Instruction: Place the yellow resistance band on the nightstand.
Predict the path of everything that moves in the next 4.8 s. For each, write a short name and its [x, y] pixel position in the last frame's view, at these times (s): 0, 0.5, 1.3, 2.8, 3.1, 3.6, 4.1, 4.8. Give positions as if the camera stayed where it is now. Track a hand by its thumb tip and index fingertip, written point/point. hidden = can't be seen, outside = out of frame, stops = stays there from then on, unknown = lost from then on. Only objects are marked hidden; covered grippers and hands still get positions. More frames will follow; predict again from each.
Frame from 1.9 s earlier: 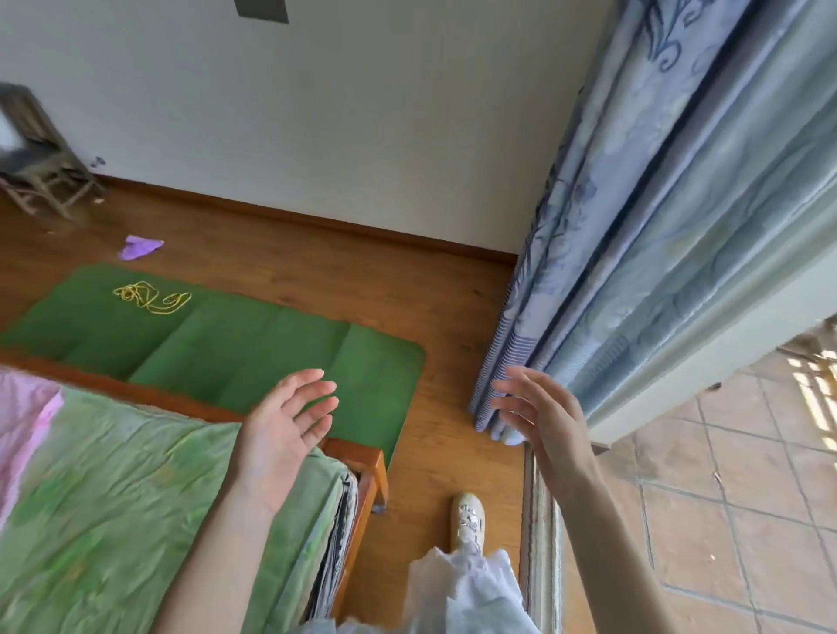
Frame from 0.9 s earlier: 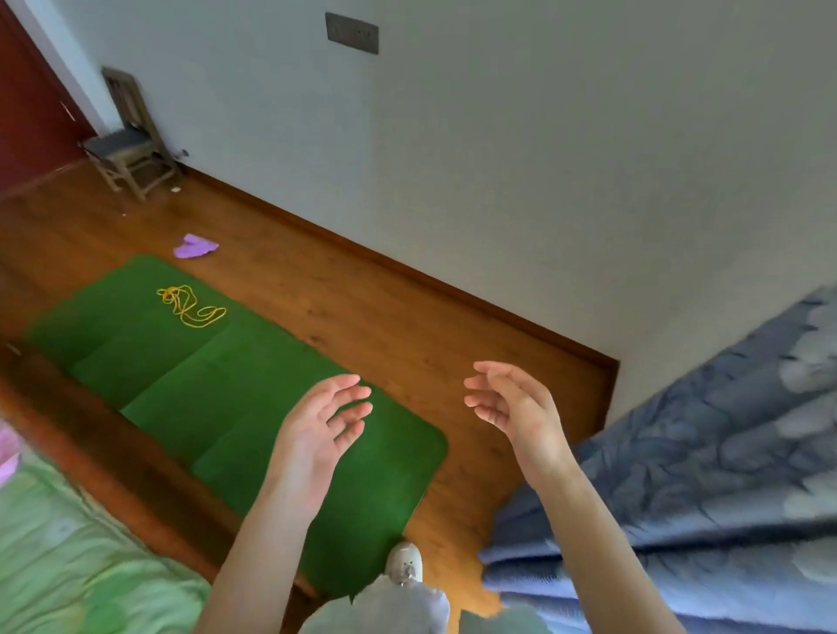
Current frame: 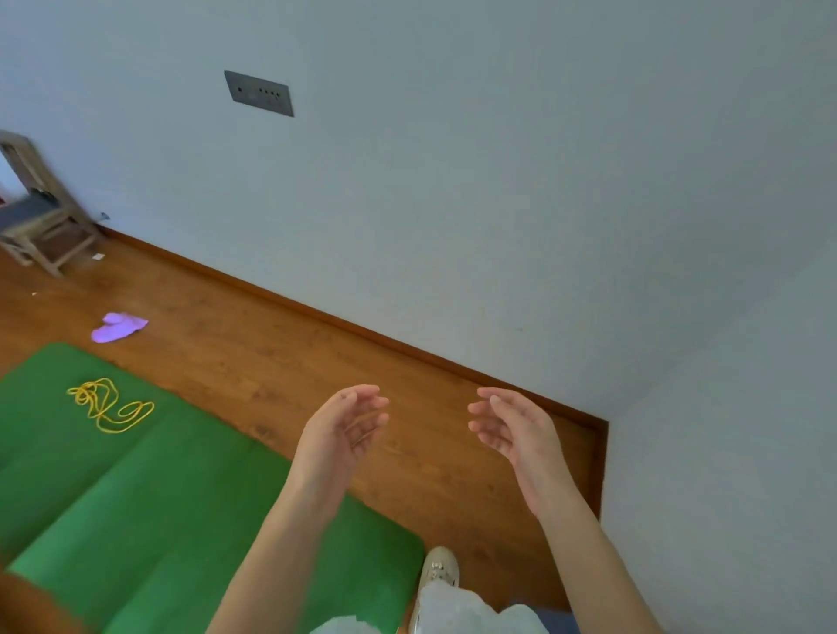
left hand: [355, 394]/[380, 390] [360, 313]/[379, 306] [217, 184]/[231, 175] outside outside outside outside outside
right hand: [489, 399]/[476, 393] [452, 309]/[441, 306] [298, 159]/[288, 160] [22, 124]/[13, 127] outside outside outside outside

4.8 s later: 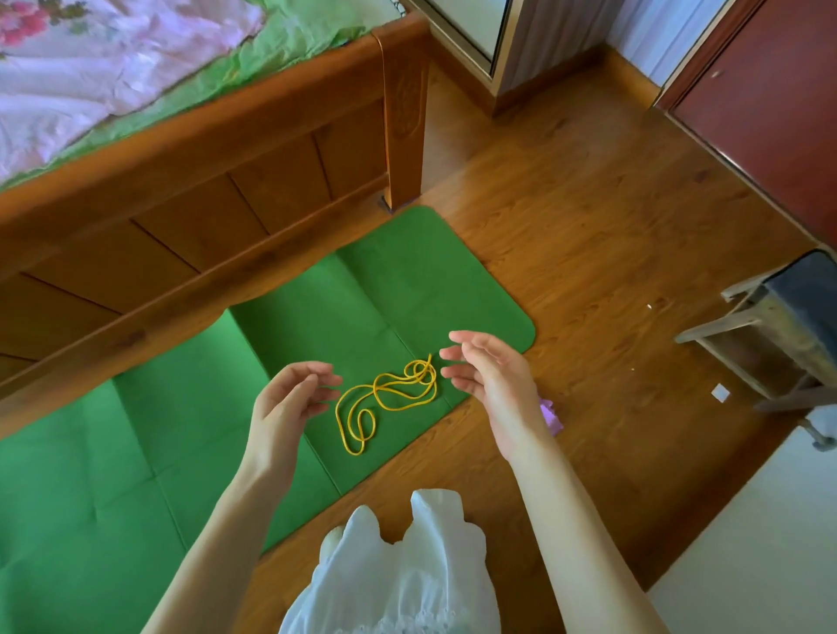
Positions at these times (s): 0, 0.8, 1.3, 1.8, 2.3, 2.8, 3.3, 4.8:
left hand: [314, 378]/[334, 372] [361, 371]/[369, 370] [366, 385]/[373, 386] [361, 410]/[329, 396] [345, 414]/[343, 410] [355, 397]/[358, 392] [360, 387]/[360, 392] [395, 373]/[400, 378]
right hand: [463, 344]/[449, 336] [412, 363]/[406, 362] [389, 385]/[386, 381] [375, 406]/[372, 397] [368, 411]/[357, 395] [360, 397]/[347, 382] [373, 378]/[371, 384] [388, 361]/[384, 351]

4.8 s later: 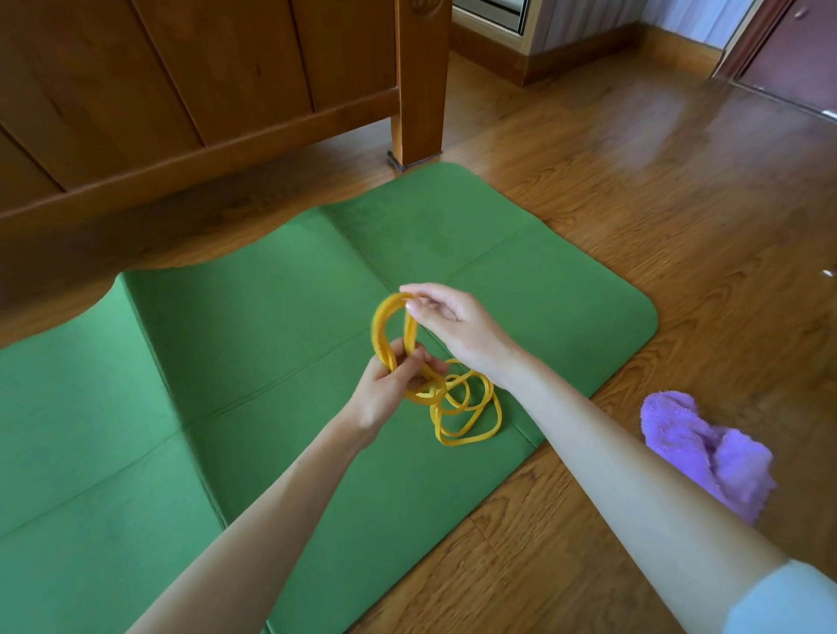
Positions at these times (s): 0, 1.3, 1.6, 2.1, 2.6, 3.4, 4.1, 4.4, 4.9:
yellow resistance band: [432, 379] [360, 425] [352, 422] [354, 448] [380, 422] [340, 417] [349, 382] [367, 390] [343, 394]
left hand: [421, 349]/[431, 360] [342, 375]/[342, 390] [295, 355]/[298, 369] [351, 385]/[350, 398] [386, 363]/[408, 405] [365, 435]/[367, 449] [382, 383]/[375, 376] [396, 374]/[391, 392] [349, 360]/[355, 378]
right hand: [407, 304]/[396, 291] [400, 414]/[397, 414] [416, 422]/[411, 422] [400, 412]/[386, 413] [399, 396]/[398, 396] [415, 408]/[418, 414] [358, 343]/[360, 352] [349, 330]/[367, 350] [378, 436]/[376, 398]

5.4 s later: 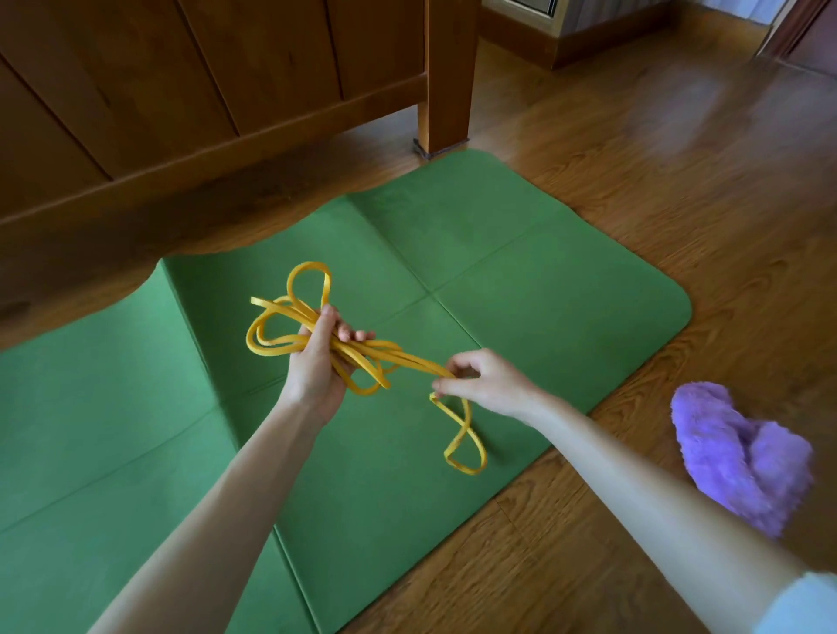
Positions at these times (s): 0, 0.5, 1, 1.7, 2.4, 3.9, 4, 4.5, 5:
yellow resistance band: [340, 350] [331, 378] [422, 405] [421, 414] [410, 409] [360, 400] [347, 387] outside hidden
left hand: [332, 305]/[337, 316] [333, 329]/[331, 339] [455, 397]/[456, 401] [445, 401]/[449, 407] [438, 398]/[430, 403] [383, 372]/[380, 372] [366, 356]/[365, 357] outside/[124, 10] unknown
right hand: [430, 388]/[440, 397] [461, 395]/[450, 397] [455, 389]/[439, 369] [453, 372]/[453, 355] [437, 392]/[428, 394] [469, 345]/[451, 336] [473, 333]/[455, 324] outside/[480, 24] unknown

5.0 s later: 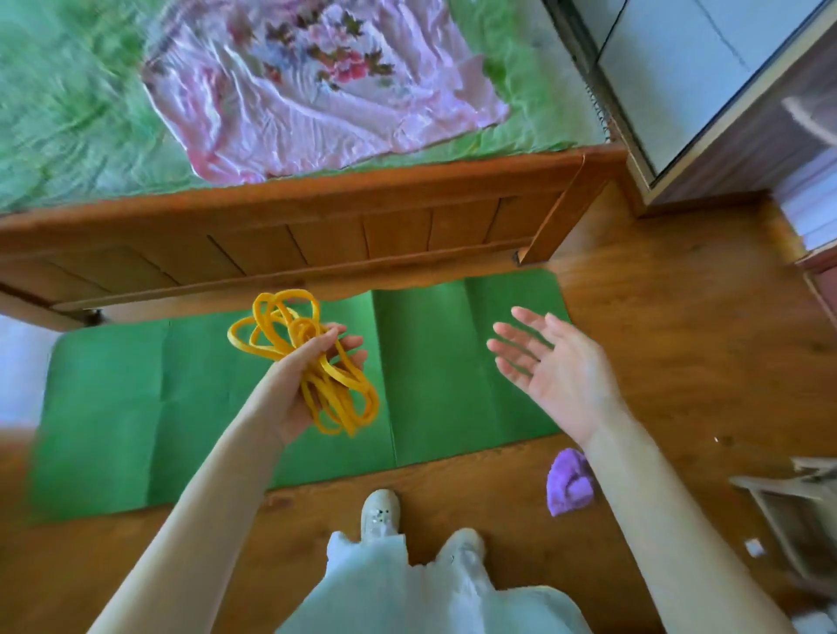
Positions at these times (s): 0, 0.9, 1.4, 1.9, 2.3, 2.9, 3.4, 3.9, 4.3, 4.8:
yellow resistance band: [314, 362] outside outside hidden hidden hidden outside outside outside outside
left hand: [338, 331]/[345, 328] outside outside unknown
right hand: [538, 318]/[510, 312] [225, 442]/[181, 473] outside outside outside outside outside outside outside outside

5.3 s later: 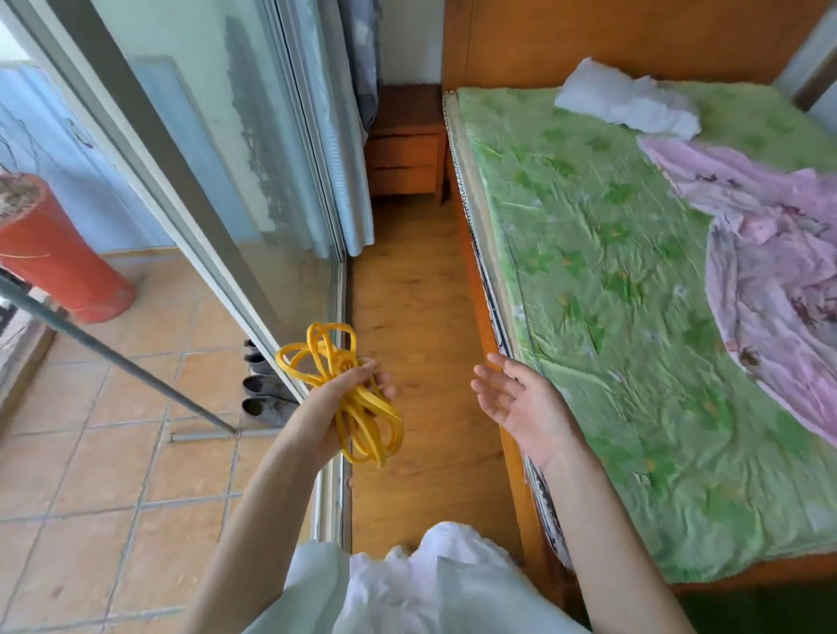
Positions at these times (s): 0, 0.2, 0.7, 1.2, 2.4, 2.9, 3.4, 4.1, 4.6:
yellow resistance band: [347, 392] [356, 346] [391, 215] [388, 137] [412, 42] [420, 21] [386, 10] [375, 22] [382, 44]
left hand: [378, 365]/[383, 366] [385, 323]/[391, 324] [415, 197]/[415, 201] [408, 119]/[405, 133] [424, 34]/[425, 38] [430, 15]/[430, 16] [395, 7]/[396, 6] [381, 19]/[383, 18] [384, 40]/[386, 39]
right hand: [499, 363]/[484, 356] [494, 329]/[480, 324] [489, 200]/[479, 197] [484, 127]/[471, 130] [454, 32]/[447, 33] [455, 16]/[449, 16] [429, 5]/[423, 8] [414, 3]/[410, 6] [408, 15]/[404, 18]

